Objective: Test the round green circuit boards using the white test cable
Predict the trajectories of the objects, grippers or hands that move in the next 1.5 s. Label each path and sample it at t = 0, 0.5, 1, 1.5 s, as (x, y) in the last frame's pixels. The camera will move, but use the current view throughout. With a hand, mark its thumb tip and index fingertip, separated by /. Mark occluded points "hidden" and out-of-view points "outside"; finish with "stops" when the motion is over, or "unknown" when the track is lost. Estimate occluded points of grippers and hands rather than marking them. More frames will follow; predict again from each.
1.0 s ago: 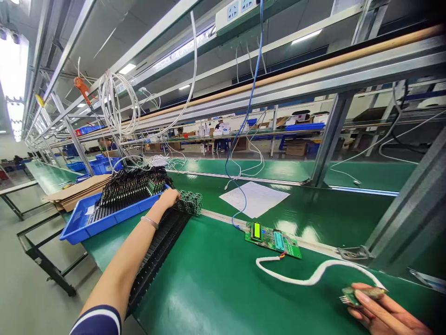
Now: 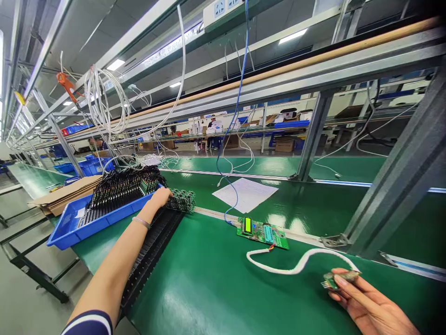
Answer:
white test cable with probe: (298, 268) (298, 269) (296, 267) (281, 272)
right hand: (333, 278)/(330, 270) (333, 276)/(329, 269) (334, 274)/(327, 268) (319, 270)/(313, 263)

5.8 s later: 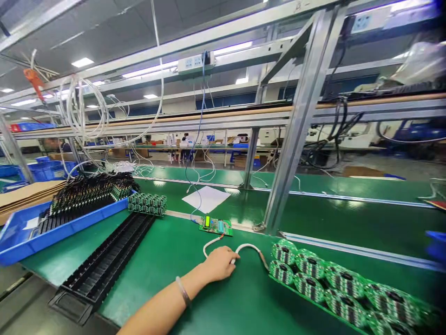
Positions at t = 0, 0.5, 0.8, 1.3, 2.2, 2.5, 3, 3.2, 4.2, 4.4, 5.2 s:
white test cable with probe: (236, 253) (215, 212) (217, 218) (230, 227) (243, 222) (255, 232) (253, 238) (253, 236) (218, 231) (216, 228) (220, 259)
stack of green circuit board panels: hidden (278, 269) (260, 273) (258, 272) (268, 276) (272, 279) (271, 283) (288, 268) stops
panel of round green circuit boards: hidden hidden hidden hidden hidden hidden hidden (279, 272) (211, 286) (213, 284) (228, 279)
left hand: (240, 267)/(240, 259) (218, 225)/(216, 222) (221, 235)/(219, 227) (227, 250)/(230, 240) outside/(269, 275) (293, 319)/(275, 275) (306, 310)/(292, 281) (274, 276)/(275, 259) (195, 297)/(201, 282) (219, 323)/(226, 288) (238, 322)/(239, 284)

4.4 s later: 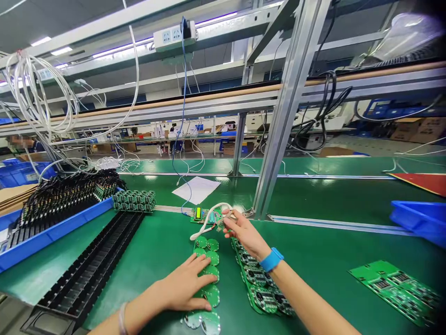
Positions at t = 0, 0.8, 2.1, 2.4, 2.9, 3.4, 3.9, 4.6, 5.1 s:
white test cable with probe: (207, 220) (211, 248) (195, 243) (192, 242) stops
panel of round green circuit boards: (204, 283) (221, 278) (220, 263) stops
left hand: (213, 317)/(219, 280) (232, 313)/(232, 274) (227, 310)/(234, 271) (229, 310)/(229, 269) (224, 312)/(228, 268) stops
right hand: (223, 218)/(222, 214) (244, 242)/(246, 245) (219, 228)/(217, 226) stops

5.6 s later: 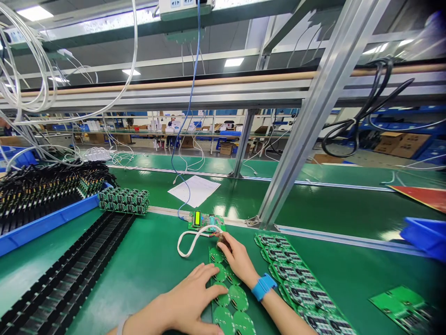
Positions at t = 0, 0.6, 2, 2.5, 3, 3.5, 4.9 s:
left hand: outside/(229, 291) outside/(230, 292) outside/(224, 285) (220, 323)/(218, 276) (221, 328)/(218, 273) (220, 328)/(219, 273) (214, 310)/(214, 265)
right hand: (220, 241)/(215, 239) (221, 251)/(220, 250) (222, 256)/(218, 256) (221, 257)/(217, 253) (222, 257)/(216, 253) (222, 257)/(216, 252) (222, 252)/(216, 247)

